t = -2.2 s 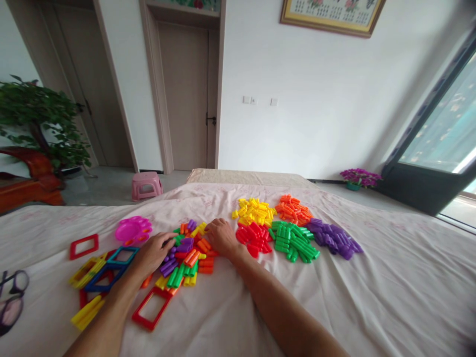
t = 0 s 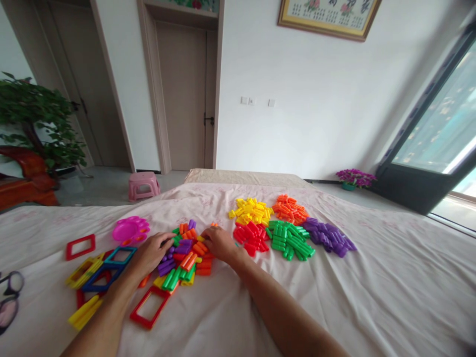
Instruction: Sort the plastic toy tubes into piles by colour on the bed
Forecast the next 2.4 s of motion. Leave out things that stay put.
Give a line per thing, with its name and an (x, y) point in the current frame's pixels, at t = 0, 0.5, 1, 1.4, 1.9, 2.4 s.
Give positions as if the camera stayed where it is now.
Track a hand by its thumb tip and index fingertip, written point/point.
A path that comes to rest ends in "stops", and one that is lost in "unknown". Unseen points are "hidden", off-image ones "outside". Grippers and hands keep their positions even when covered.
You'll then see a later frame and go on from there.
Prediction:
yellow toy tube piece: (201, 239) (231, 206) hidden hidden hidden hidden
right hand: (206, 241)/(202, 240) (232, 211)/(231, 205) (263, 221)/(267, 212) (273, 231)/(273, 225) (261, 225)/(262, 215) (252, 219)/(242, 212)

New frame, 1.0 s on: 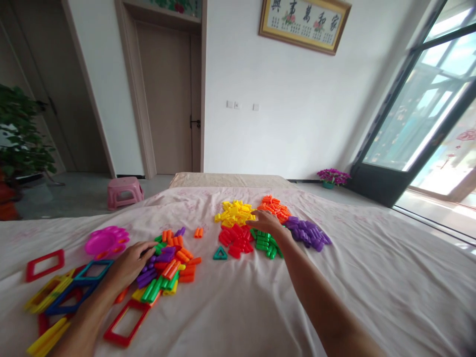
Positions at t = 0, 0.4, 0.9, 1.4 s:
right hand: (248, 221)/(251, 213) (257, 230)/(257, 225) (246, 225)/(247, 216) (237, 221)/(227, 214)

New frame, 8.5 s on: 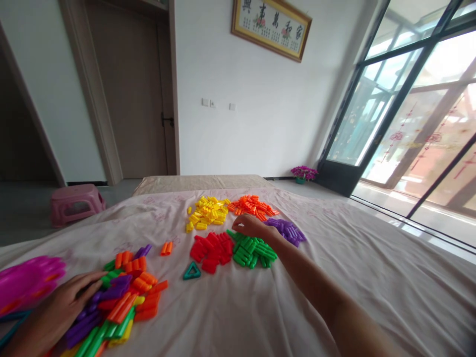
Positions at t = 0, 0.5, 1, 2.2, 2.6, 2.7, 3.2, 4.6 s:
long orange double tube: (147, 309) (147, 309) (147, 309) (147, 309) (148, 302) (149, 303) (148, 306) (254, 201)
right hand: (236, 227)/(235, 227) (257, 213)/(260, 216) (234, 213)/(228, 208) (167, 296)/(153, 292) (163, 301)/(152, 291) (164, 301)/(151, 295) (150, 320)/(147, 299) (253, 205)/(253, 197)

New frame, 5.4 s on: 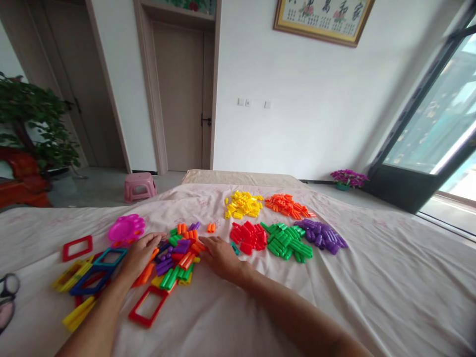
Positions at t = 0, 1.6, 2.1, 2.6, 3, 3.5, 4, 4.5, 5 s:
single orange tube: (210, 255) (210, 255) (210, 255) (210, 255) (211, 256) (258, 225) (287, 210) hidden hidden

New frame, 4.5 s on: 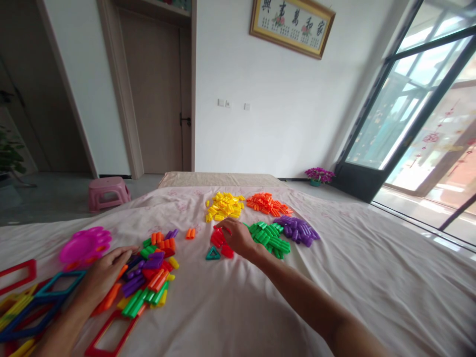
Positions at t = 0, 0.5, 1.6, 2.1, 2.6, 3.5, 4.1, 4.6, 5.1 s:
short orange double tube: (190, 233) (189, 235) (238, 213) (266, 203) hidden hidden hidden hidden hidden
right hand: (226, 230)/(216, 227) (188, 240)/(185, 232) (240, 212)/(239, 208) (262, 203)/(262, 199) (219, 251)/(210, 248) (210, 265)/(200, 268) stops

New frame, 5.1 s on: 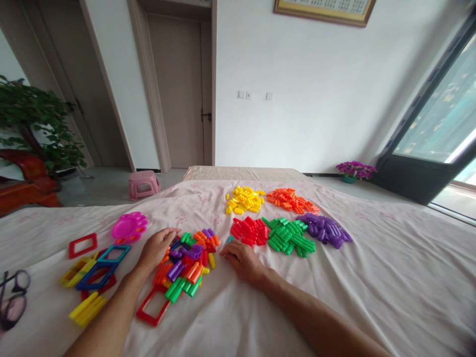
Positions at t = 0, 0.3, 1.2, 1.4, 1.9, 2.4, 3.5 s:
purple toy tube piece: (195, 252) (195, 252) (204, 240) (211, 231) (224, 221) (266, 215) hidden
right hand: (228, 255)/(219, 257) (222, 256)/(209, 249) (207, 247)/(202, 244) (215, 236)/(211, 237) (226, 222)/(220, 222) (268, 216)/(263, 215) unknown

